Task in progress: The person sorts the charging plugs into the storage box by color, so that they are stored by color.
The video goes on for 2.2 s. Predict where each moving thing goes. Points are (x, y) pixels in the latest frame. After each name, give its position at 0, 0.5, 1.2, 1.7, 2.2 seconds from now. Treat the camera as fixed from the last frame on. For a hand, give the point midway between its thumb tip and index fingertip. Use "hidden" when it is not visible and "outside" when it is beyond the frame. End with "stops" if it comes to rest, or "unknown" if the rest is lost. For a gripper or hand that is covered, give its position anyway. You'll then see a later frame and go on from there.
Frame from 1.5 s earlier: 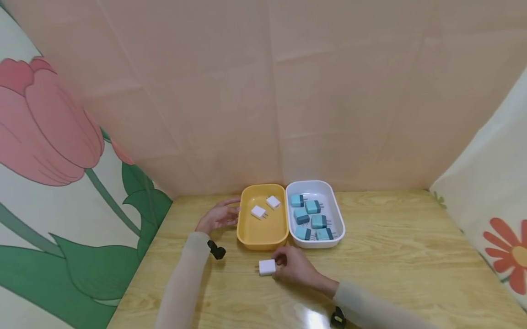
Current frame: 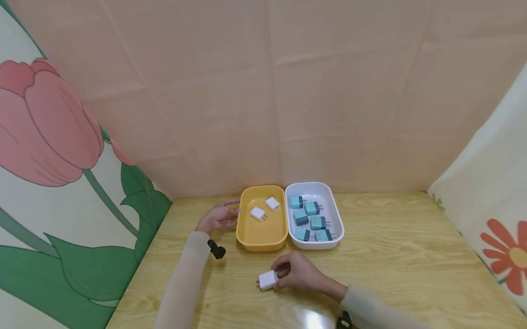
white charging plug: (267, 281) (266, 277) (266, 267) (269, 256) hidden
right hand: (282, 280) (281, 277) (282, 267) (285, 257) unknown

